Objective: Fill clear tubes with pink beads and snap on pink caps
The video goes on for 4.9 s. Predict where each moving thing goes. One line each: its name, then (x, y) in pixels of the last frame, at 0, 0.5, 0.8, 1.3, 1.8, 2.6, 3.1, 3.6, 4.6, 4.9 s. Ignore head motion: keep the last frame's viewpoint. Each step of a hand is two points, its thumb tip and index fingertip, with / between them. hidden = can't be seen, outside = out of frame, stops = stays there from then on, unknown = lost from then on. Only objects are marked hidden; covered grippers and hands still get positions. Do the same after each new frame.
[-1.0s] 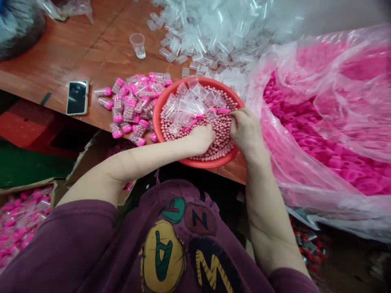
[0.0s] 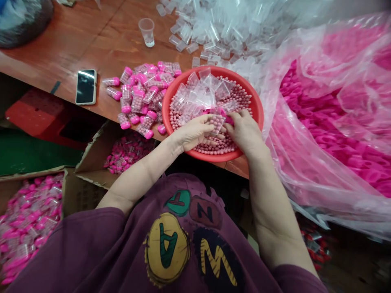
clear plastic tube: (216, 124) (213, 125) (213, 125) (213, 125) (212, 125) (216, 121) (213, 123) (218, 134) (214, 131) (213, 131)
pink flip cap: (228, 119) (231, 107) (216, 115) (217, 113) (222, 113) (216, 112) (214, 115) (224, 127) (221, 123) (215, 124)
left hand: (218, 128)/(224, 120) (214, 115)/(217, 119) (213, 119)/(221, 119) (216, 117)/(218, 120) (212, 120)/(218, 121) (224, 120)/(221, 120) (222, 120)/(222, 122) (233, 132)/(225, 135) (223, 116)/(222, 123) (222, 124)/(222, 127)
right hand: (227, 122)/(225, 117) (234, 112)/(229, 106) (225, 115)/(218, 114) (226, 119)/(223, 115) (231, 119)/(227, 117) (227, 116)/(223, 115) (221, 122)/(215, 121) unknown

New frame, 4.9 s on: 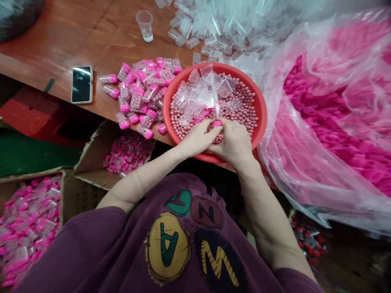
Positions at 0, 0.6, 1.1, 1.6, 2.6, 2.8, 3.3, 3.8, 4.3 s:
pink flip cap: hidden (207, 114) (207, 114) (206, 113) (228, 107) (234, 105) (219, 112) (222, 106) (216, 107)
left hand: (225, 124)/(224, 127) (148, 125)/(148, 119) (211, 128)/(210, 129) unknown
right hand: (202, 140)/(212, 119) (214, 118)/(210, 115) (226, 132)/(214, 124) (206, 114)/(208, 115) (231, 118)/(226, 114) (237, 112)/(237, 102) (230, 119)/(226, 117) (231, 113)/(227, 109) (226, 115)/(222, 111)

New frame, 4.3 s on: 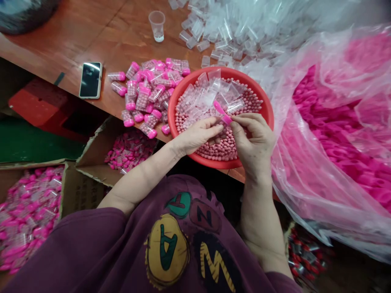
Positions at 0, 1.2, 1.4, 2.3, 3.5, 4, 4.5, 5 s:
clear plastic tube: (221, 125) (220, 134) (219, 133) (225, 129) hidden hidden hidden hidden
pink flip cap: (222, 113) (230, 124) (232, 123) (232, 122) hidden hidden hidden hidden
pink flip cap: hidden hidden hidden hidden (200, 128) (209, 130) stops
left hand: (228, 124)/(231, 126) (238, 130)/(228, 133) (232, 128)/(225, 131) (229, 128)/(234, 127) (135, 112)/(128, 107) (193, 124)/(196, 127) unknown
right hand: (231, 121)/(227, 118) (244, 113)/(234, 108) (240, 108)/(226, 106) (217, 132)/(231, 107) (203, 129)/(200, 124) (212, 137)/(210, 134) (207, 139)/(207, 135) (216, 136)/(214, 132)

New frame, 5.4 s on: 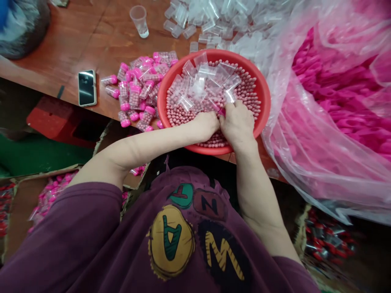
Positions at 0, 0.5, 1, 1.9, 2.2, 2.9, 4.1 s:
pink flip cap: (221, 112) (226, 108) (217, 122) (207, 123) (206, 124) (204, 98) (206, 97)
left hand: (209, 124)/(210, 126) (213, 115)/(215, 112) (208, 116)/(217, 106) (202, 108)/(212, 105) (201, 90)/(205, 94) (212, 107)/(212, 103) (215, 102)/(212, 104)
right hand: (220, 110)/(220, 110) (223, 111)/(222, 105) (223, 113)/(210, 102) (214, 119)/(213, 118) (214, 121)/(210, 122) (204, 107)/(202, 99) (213, 103)/(209, 101)

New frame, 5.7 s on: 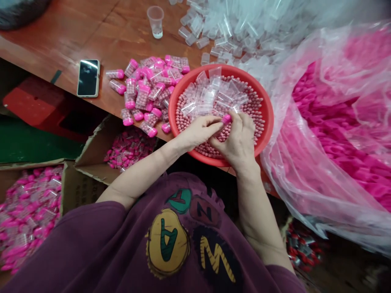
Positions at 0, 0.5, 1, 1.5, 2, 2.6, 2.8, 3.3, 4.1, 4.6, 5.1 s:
clear plastic tube: hidden hidden hidden hidden hidden (221, 125) (219, 125) (219, 128) (218, 117) (218, 116) (203, 110)
left hand: (231, 124)/(228, 128) (230, 125)/(220, 134) (126, 122)/(129, 117) (216, 130)/(219, 127) (226, 134)/(228, 139) (223, 128)/(225, 123) (221, 130)/(229, 120) (217, 133)/(222, 133) (223, 118)/(218, 118) (228, 118)/(222, 117) (213, 108)/(207, 105)
right hand: (212, 134)/(225, 110) (211, 130)/(221, 126) (216, 122)/(213, 116) (221, 125)/(224, 115) (259, 122)/(255, 121) (239, 117)/(233, 116) (235, 120)/(228, 119) (224, 132)/(218, 131) (242, 96)/(233, 96) (265, 74)/(259, 75) (230, 105)/(225, 95)

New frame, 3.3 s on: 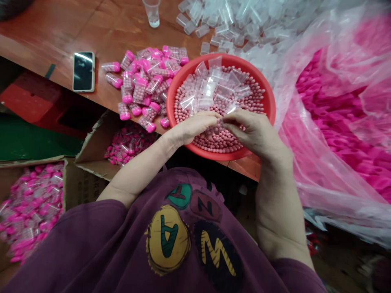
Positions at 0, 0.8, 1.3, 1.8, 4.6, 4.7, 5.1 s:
clear plastic tube: (219, 122) (218, 110) (217, 109) (202, 103) (206, 110) (204, 109) (208, 110)
left hand: (216, 126)/(222, 127) (223, 112)/(218, 111) (228, 111)/(222, 110) (212, 101)/(206, 98) (209, 101)/(209, 101) (209, 98)/(207, 99) (211, 102)/(212, 98)
right hand: (224, 126)/(218, 125) (243, 88)/(234, 89) (268, 64)/(261, 65) (230, 98)/(226, 87) (251, 98)/(249, 92) (256, 103)/(250, 100) (236, 132)/(233, 133)

